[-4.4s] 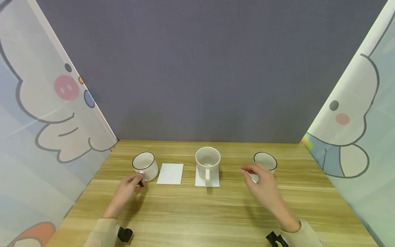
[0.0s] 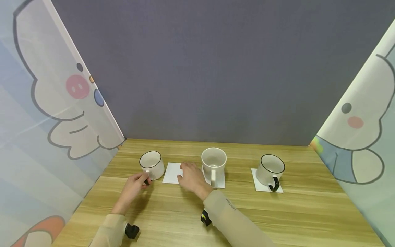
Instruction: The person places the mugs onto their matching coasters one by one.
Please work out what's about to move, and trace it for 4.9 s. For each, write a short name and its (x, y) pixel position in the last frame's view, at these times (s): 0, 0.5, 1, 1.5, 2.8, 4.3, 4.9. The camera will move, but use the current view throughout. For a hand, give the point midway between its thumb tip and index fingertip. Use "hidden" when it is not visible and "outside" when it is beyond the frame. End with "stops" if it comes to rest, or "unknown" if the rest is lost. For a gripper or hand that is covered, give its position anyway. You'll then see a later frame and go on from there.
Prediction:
white mug with black rim and handle: (152, 165) (152, 165) (152, 165) (152, 165) (151, 165) (161, 161) (167, 163)
left hand: (145, 180) (145, 180) (146, 180) (145, 180) (145, 178) (153, 175) (159, 177)

